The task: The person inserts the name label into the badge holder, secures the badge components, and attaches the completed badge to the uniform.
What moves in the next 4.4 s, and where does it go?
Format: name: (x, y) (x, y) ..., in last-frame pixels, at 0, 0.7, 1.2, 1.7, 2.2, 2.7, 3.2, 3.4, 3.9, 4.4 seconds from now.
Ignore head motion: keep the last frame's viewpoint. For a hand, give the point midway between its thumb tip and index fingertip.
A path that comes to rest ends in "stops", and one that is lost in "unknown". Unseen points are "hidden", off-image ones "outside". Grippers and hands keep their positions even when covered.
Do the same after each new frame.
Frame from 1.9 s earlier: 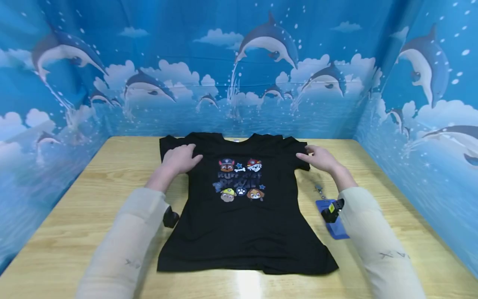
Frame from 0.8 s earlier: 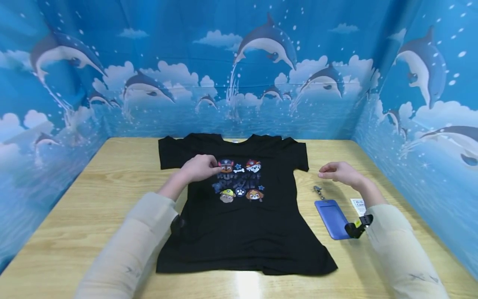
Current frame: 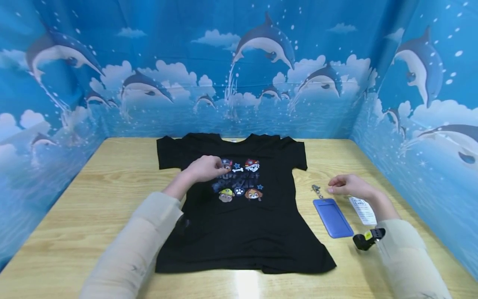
left hand: (225, 171) (230, 174) (235, 175) (247, 178) (261, 184) (266, 186) (267, 186) (270, 187) (276, 186) (291, 193)
right hand: (328, 189) (327, 201) (329, 207) (330, 207) (330, 207) (330, 205) (328, 208) (329, 207) (332, 204) (333, 197)

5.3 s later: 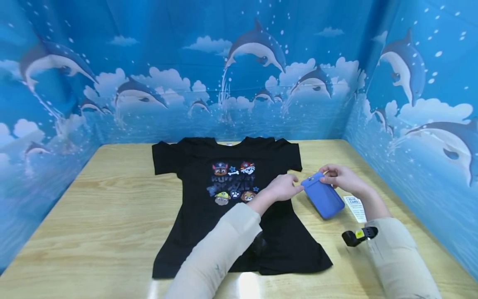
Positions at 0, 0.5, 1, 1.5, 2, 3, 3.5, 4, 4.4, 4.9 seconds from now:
blue badge holder: (323, 196) (314, 187) (300, 179) (288, 174) (274, 171) (241, 170) (230, 173) (231, 175) (233, 175) (233, 171)
metal badge clip: hidden hidden hidden hidden hidden hidden hidden (228, 150) (231, 147) (227, 139)
left hand: (301, 184) (295, 177) (284, 168) (273, 161) (260, 155) (231, 154) (222, 155) (223, 156) (225, 158) (230, 156)
right hand: (320, 177) (311, 168) (301, 162) (290, 157) (277, 154) (246, 156) (233, 155) (232, 154) (234, 152) (230, 147)

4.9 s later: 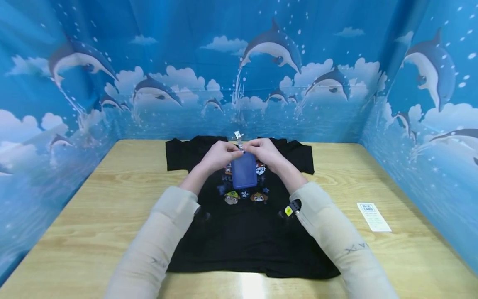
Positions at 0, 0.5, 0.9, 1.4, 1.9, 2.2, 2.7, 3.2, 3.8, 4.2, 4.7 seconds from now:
metal badge clip: (239, 139) (243, 138) (249, 137) (251, 138) (253, 138) (253, 138) (252, 141) stops
left hand: (241, 156) (241, 152) (244, 147) (244, 147) (244, 145) (247, 146) (245, 149) (247, 151) (243, 151) stops

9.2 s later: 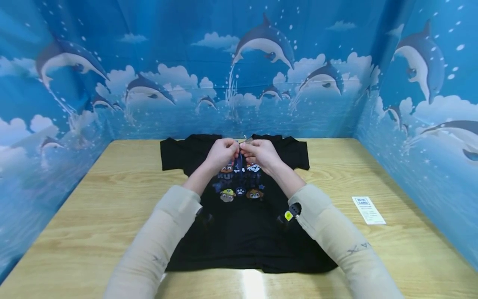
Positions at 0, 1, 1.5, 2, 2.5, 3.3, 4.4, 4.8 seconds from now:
metal badge clip: (246, 140) (247, 139) (247, 139) (249, 139) (250, 140) (251, 140) (254, 143) (255, 142)

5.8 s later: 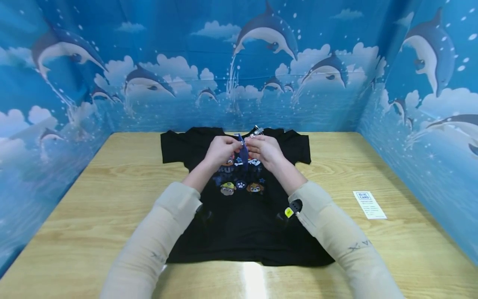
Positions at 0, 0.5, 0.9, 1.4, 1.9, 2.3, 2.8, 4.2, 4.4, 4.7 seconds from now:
metal badge clip: (257, 132) (260, 132) (262, 132) (269, 131) (271, 134) (274, 135) (275, 136) (305, 155) (308, 160) (309, 165)
left hand: (241, 145) (242, 145) (243, 145) (232, 140) (225, 147) stops
right hand: (245, 138) (245, 142) (248, 142) (255, 139) (258, 141) (260, 141) (263, 143) (298, 164) (301, 168) (303, 175)

